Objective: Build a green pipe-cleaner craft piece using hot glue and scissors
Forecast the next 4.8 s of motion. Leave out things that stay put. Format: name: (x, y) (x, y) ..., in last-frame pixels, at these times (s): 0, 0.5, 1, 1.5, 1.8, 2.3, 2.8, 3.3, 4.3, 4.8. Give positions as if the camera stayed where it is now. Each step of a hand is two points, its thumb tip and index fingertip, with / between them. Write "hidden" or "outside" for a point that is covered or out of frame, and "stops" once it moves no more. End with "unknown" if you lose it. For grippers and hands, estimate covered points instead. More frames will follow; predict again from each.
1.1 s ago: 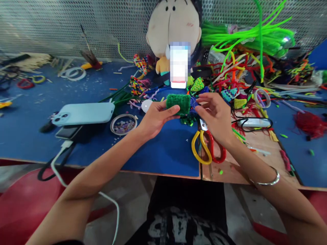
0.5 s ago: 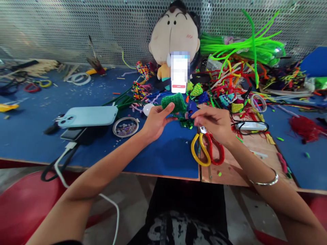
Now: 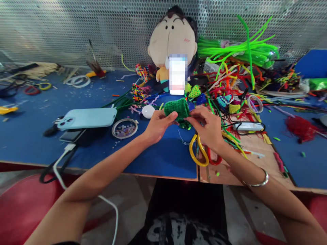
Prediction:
green pipe-cleaner tube: (177, 109) (173, 108) (179, 112) (181, 115) (180, 115) (180, 118) (180, 121) (182, 122) (181, 124) (185, 120)
left hand: (180, 114)/(179, 117) (181, 113)/(177, 110) (185, 120)/(180, 118) (176, 118)/(180, 116) (175, 116)/(179, 111) (171, 112)/(177, 105) (183, 122)/(181, 122) (183, 123)/(180, 126) (183, 117)/(184, 114) (183, 119)/(183, 111)
right hand: (186, 118)/(188, 117) (185, 122)/(184, 115) (190, 113)/(190, 113) (193, 111)/(192, 113) (194, 112)/(191, 111) (189, 119)/(187, 118) (188, 122)/(185, 122) (188, 125)/(191, 129) (187, 120)/(187, 122) (188, 116)/(189, 115)

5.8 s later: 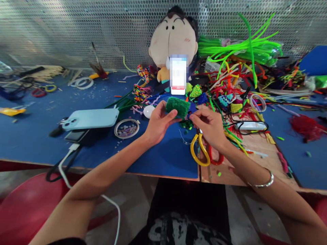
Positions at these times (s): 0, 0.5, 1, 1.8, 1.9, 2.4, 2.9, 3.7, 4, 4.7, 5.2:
green pipe-cleaner tube: (177, 108) (171, 102) (184, 112) (184, 111) (184, 111) (183, 110) (183, 110) (183, 113) (186, 111) (187, 109) (179, 115)
left hand: (181, 111)/(171, 110) (164, 95)/(173, 103) (183, 114)/(183, 114) (185, 120)/(185, 117) (184, 121)/(185, 117) (183, 121)/(185, 117) (183, 121)/(183, 118) (185, 122)/(185, 118) (185, 123)/(187, 114) (181, 116)/(177, 116) (184, 122)/(179, 107)
right hand: (189, 115)/(191, 121) (180, 131)/(182, 137) (192, 113)/(191, 115) (190, 118)/(196, 124) (189, 118)/(194, 124) (193, 112)/(193, 118) (193, 112)/(193, 116) (187, 118)/(192, 118) (187, 118)/(194, 119) (190, 117)/(195, 119) (195, 120)/(186, 114)

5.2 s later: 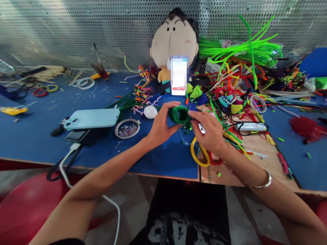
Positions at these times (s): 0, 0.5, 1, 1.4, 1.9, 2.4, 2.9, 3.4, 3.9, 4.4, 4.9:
green pipe-cleaner tube: (180, 115) (177, 113) (182, 119) (179, 118) (172, 109) (170, 109) (166, 106) (173, 113) (176, 115) (181, 118) (181, 119)
blue hot glue gun: (193, 108) (193, 108) (193, 108) (193, 108) (196, 113) (198, 112) (200, 107) (204, 102) (214, 117) (212, 134) (210, 136)
left hand: (184, 123)/(180, 108) (182, 121)/(179, 104) (183, 124)/(185, 107) (185, 123)/(181, 110) (170, 99)/(174, 105) (170, 105)/(169, 102) (167, 100)/(169, 100) (177, 109)/(178, 105) (184, 123)/(178, 105) (183, 128)/(184, 111) (184, 130)/(180, 112)
right hand: (195, 120)/(186, 114) (189, 116)/(187, 114) (178, 124)/(183, 131) (182, 119)/(183, 117) (203, 122)/(199, 110) (204, 121)/(200, 111) (203, 119)/(201, 110) (199, 117)/(200, 109) (202, 127)/(205, 119) (211, 132)/(206, 129) (210, 130)/(208, 132)

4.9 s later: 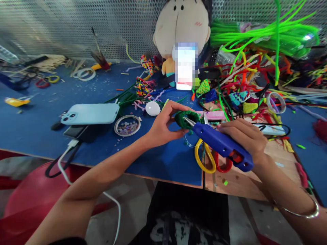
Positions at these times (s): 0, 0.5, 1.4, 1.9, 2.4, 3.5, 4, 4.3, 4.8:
left hand: (190, 133)/(186, 112) (190, 133)/(186, 114) (191, 135)/(186, 116) (192, 137)/(184, 116) (193, 140)/(183, 117) (194, 139)/(181, 118) (194, 141)/(181, 119) (194, 139)/(181, 119) (192, 134)/(180, 118)
right hand: (221, 136)/(218, 137) (221, 137)/(220, 140) (219, 146)/(223, 142) (220, 146)/(225, 142) (224, 135)/(225, 142) (224, 140)/(219, 134) (221, 149)/(221, 138) (220, 152)/(221, 136) (222, 140)/(221, 137)

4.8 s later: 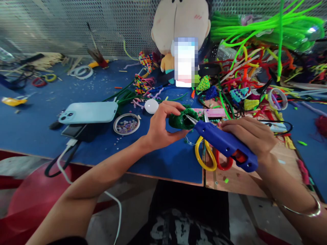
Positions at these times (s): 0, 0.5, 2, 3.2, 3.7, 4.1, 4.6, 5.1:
green pipe-cleaner tube: (182, 120) (183, 121) (171, 104) (167, 116) stops
blue hot glue gun: (224, 144) (224, 143) (236, 103) (229, 107) (227, 109) (224, 111) stops
left hand: (192, 132)/(180, 116) (192, 133)/(181, 118) (177, 106)/(163, 95) (123, 82)/(120, 78) (133, 82)/(131, 79) (137, 94)/(133, 85) (119, 87)/(119, 76) (124, 91)/(117, 89)
right hand: (223, 138)/(222, 135) (223, 143)/(227, 139) (222, 111)/(237, 115) (225, 114)/(230, 114) (224, 117)/(228, 112) (222, 120)/(224, 112) stops

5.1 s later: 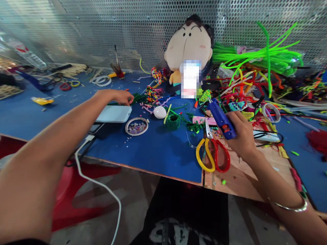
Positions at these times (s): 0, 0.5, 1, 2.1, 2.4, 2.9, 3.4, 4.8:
blue hot glue gun: (221, 119) (222, 119) (229, 114) (234, 111) (235, 112) (231, 116) (231, 115) (229, 113)
translucent glue stick: hidden (119, 101) (151, 91) (191, 162) (190, 162) (192, 163) (192, 163) (214, 176)
left hand: (136, 99)/(131, 96) (137, 87)/(137, 86) (145, 40)/(144, 34) (212, 138)/(204, 134) (209, 138)/(197, 134) (219, 140)/(209, 152) (220, 140)/(204, 155) (186, 129)/(181, 119)
right hand: (218, 127)/(220, 121) (220, 126)/(222, 121) (221, 122)/(229, 122) (219, 124)/(229, 122) (223, 127)/(231, 120) (221, 129)/(228, 125) (222, 130)/(228, 125) (222, 127)/(223, 124)

